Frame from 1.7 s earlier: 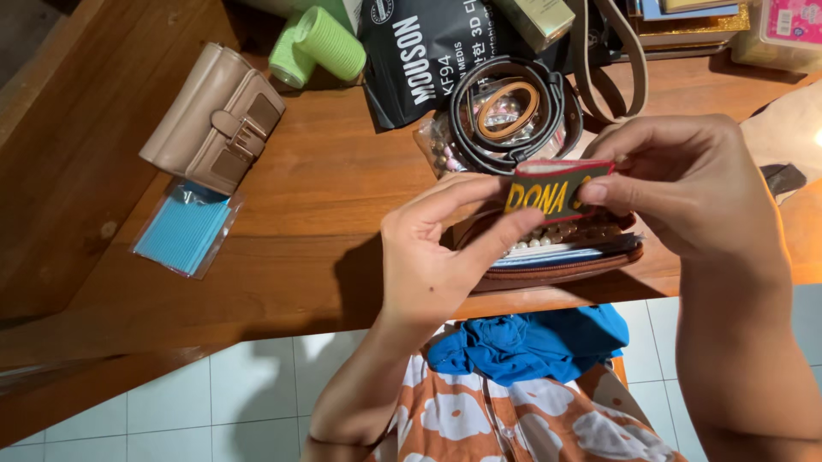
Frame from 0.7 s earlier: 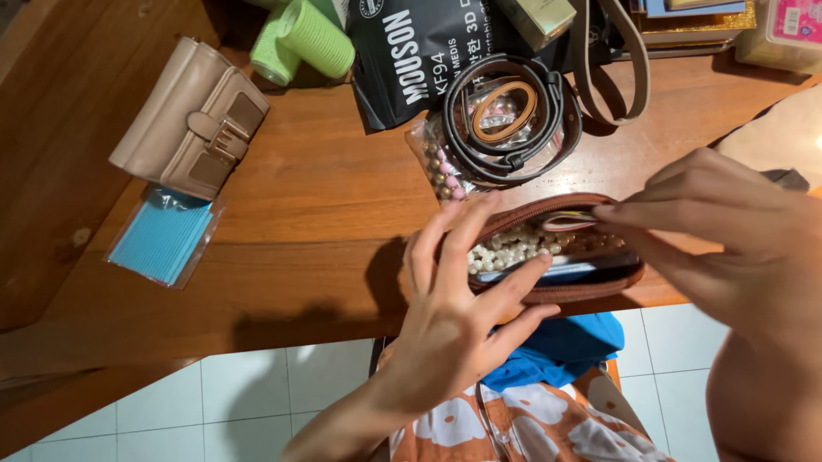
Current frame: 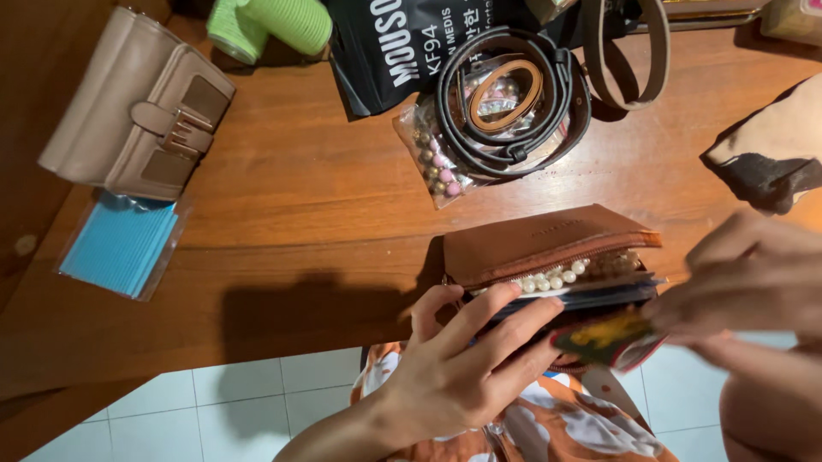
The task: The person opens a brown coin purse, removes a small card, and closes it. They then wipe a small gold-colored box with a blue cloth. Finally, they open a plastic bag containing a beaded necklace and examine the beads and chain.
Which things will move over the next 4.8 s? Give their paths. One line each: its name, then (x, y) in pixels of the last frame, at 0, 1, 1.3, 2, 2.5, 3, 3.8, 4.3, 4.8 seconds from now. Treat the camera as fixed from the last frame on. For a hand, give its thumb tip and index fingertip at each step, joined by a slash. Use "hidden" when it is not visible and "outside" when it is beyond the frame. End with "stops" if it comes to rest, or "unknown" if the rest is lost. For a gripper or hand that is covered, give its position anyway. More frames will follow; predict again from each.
brown leather coin purse: (546, 263) (560, 263) (566, 263) (535, 258) (405, 251) (386, 215) (503, 311) (493, 303) (475, 303)
left hand: (546, 360)/(547, 344) (543, 312)/(522, 244) (554, 304)/(529, 268) (488, 365)/(424, 209) (395, 283)/(401, 221) (367, 238)/(377, 195) (496, 329)/(504, 241) (490, 325)/(496, 240) (469, 342)/(470, 231)
right hand: (671, 343)/(658, 323) (664, 335)/(642, 190) (586, 309)/(574, 204) (578, 289)/(601, 188) (472, 385)/(563, 249) (495, 287)/(514, 265) (503, 198)/(445, 194) (535, 173)/(515, 166) (566, 266)/(563, 242)

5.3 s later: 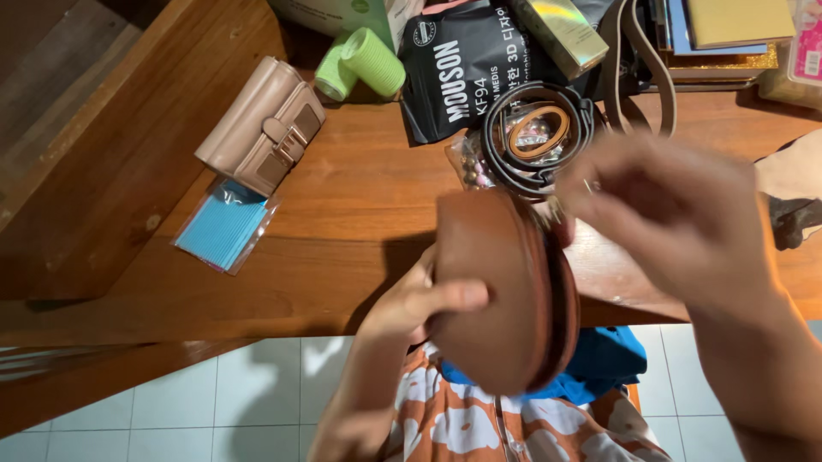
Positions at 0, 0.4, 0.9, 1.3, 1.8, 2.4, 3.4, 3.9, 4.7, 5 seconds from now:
brown leather coin purse: (503, 289) (443, 244) (440, 253) (432, 256) (422, 265) (432, 265) (441, 278) (447, 278) stops
left hand: (480, 290)/(489, 221) (454, 252)/(364, 162) (410, 233)/(393, 205) (404, 246)/(397, 221) (423, 302)/(413, 198) (445, 301)/(434, 225) (459, 314)/(464, 238) (459, 324)/(468, 245) (459, 310)/(464, 240) (464, 310)/(463, 246)
right hand: (577, 210)/(573, 189) (408, 165)/(398, 173) (369, 210)/(363, 207) (360, 227)/(354, 223) (435, 249)/(414, 242) (477, 246)/(461, 229) (480, 314)/(469, 295) (498, 292)/(492, 268) (502, 301)/(484, 285) (493, 301)/(479, 289)

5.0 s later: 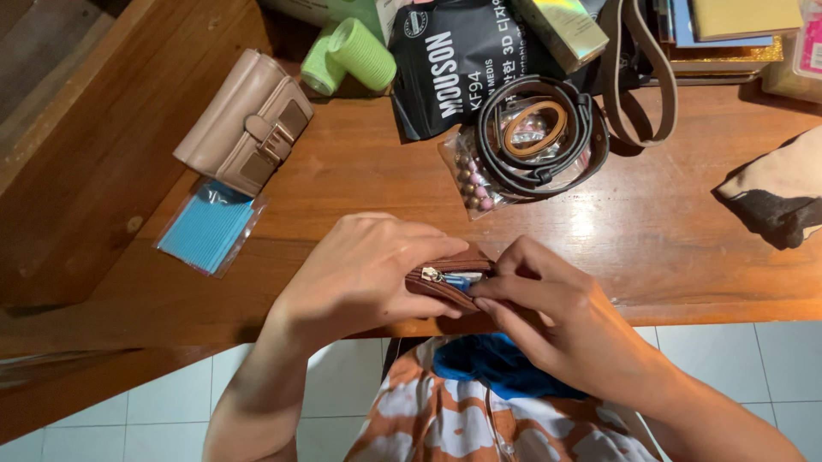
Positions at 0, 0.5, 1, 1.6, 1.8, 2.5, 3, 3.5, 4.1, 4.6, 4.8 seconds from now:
brown leather coin purse: (441, 277) (431, 275) (431, 267) (436, 251) (434, 250) (436, 256) (453, 255) (438, 258) (391, 236) (312, 161) (316, 158)
left hand: (457, 319)/(456, 250) (452, 307)/(453, 256) (442, 283)/(450, 237) (444, 276)/(442, 202) (446, 276)/(440, 205) (472, 278)/(443, 243) (472, 281)/(456, 235) (451, 298)/(431, 216) (400, 262)/(378, 191) (322, 176)/(277, 119) (323, 167)/(283, 125)
right hand: (487, 307)/(473, 295) (468, 292)/(464, 271) (443, 277)/(448, 256) (443, 264)/(443, 237) (451, 262)/(451, 247) (482, 256)/(470, 243) (535, 243)/(538, 237) (519, 266)/(516, 251) (511, 275)/(501, 252) (542, 253)/(531, 227) (600, 166)/(620, 122)

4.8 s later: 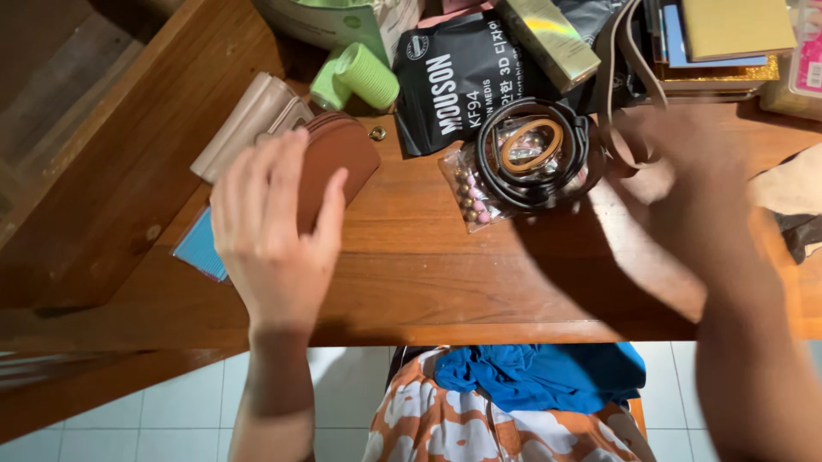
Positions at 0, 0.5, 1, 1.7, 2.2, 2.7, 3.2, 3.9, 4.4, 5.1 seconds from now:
brown leather coin purse: (327, 167) (317, 188) stops
gold holographic box: (546, 38) (552, 19) (578, 214) (498, 215) (517, 224) (521, 280) (530, 274) (505, 237) (464, 217) (560, 254)
blue cloth: (541, 376) (541, 376) (541, 376) (583, 362) (666, 329) (558, 326) (582, 336) (554, 322) (572, 319) (619, 316)
left hand: (333, 175)/(297, 137) (434, 216)/(429, 184) (471, 263)/(492, 186) (433, 265)/(463, 199) (456, 260)/(484, 210) (498, 309)/(514, 269) (532, 312)/(528, 264) (502, 266)/(497, 238) (470, 238)/(470, 218) (521, 302)/(521, 263)
right hand: (596, 172)/(614, 130) (565, 72)/(591, 37) (634, 290)/(654, 194) (492, 384)/(487, 373) (739, 333)/(766, 309) (554, 315)/(562, 270) (579, 349)/(577, 303) (546, 333)/(538, 266) (606, 288)/(598, 257) (642, 252)/(641, 241)

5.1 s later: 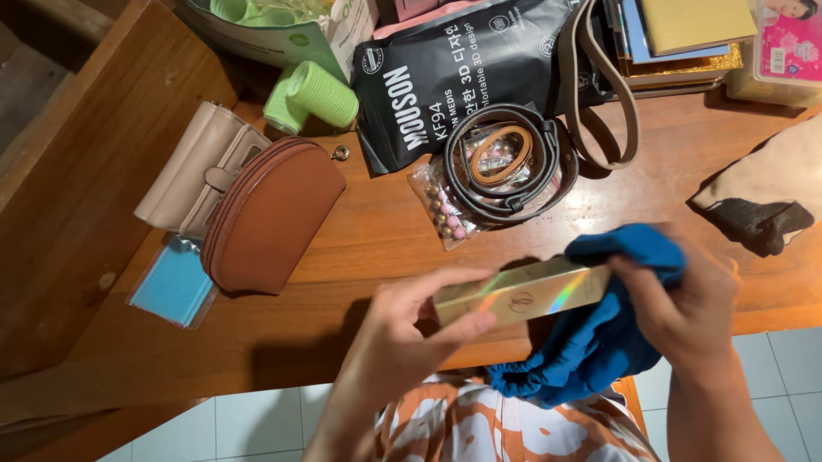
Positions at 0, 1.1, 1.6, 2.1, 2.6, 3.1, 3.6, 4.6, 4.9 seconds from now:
gold holographic box: (521, 293) (499, 314) (476, 312) (477, 308) (489, 303) (483, 310) (484, 302) (476, 307) (477, 298)
blue cloth: (597, 321) (568, 328) (552, 324) (556, 326) (567, 329) (550, 344) (580, 339) (557, 346) (565, 335)
left hand: (493, 324)/(492, 278) (488, 323)/(480, 289) (468, 302)/(456, 273) (466, 309)/(439, 266) (478, 331)/(472, 282) (496, 330)/(491, 290) (464, 328)/(453, 286) (484, 328)/(475, 289) (462, 324)/(449, 282)
right hand: (616, 256)/(614, 244) (550, 350)/(539, 310) (534, 351)/(528, 305) (535, 348)/(521, 290) (570, 327)/(544, 274) (521, 336)/(518, 291) (560, 326)/(564, 271) (520, 334)/(517, 288) (536, 325)/(531, 283)

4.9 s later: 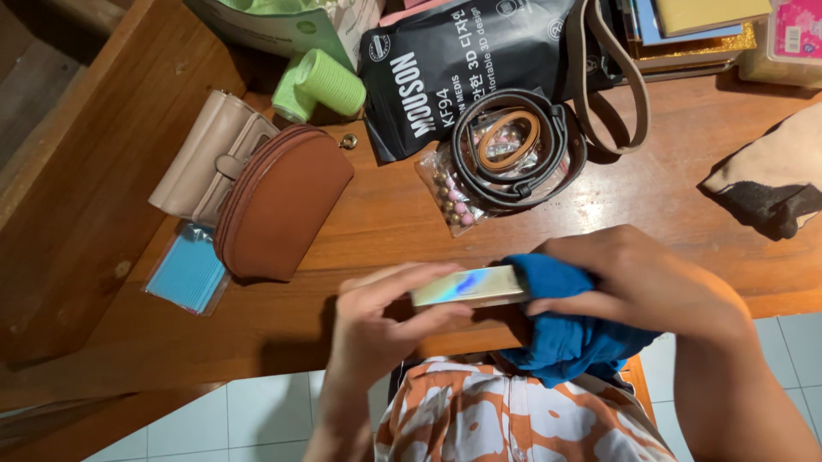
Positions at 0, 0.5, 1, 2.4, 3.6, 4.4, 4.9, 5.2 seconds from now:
gold holographic box: (482, 286) (524, 263) (517, 269) (487, 284) (523, 261) (523, 268) (514, 269) (522, 245)
blue cloth: (572, 323) (582, 291) (579, 292) (589, 270) (547, 302) (572, 300) (539, 300) (575, 285)
left hand: (466, 312)/(453, 270) (486, 312)/(477, 265) (476, 290)/(484, 264) (503, 295)/(490, 254) (506, 306)/(495, 255) (508, 310)/(495, 261) (507, 312)/(493, 260) (494, 310)/(488, 254)
right hand: (542, 314)/(537, 271) (597, 234)/(593, 205) (591, 235)/(593, 184) (537, 296)/(518, 254) (561, 285)/(555, 262) (589, 260)/(577, 240) (555, 297)/(541, 267) (530, 324)/(507, 293)

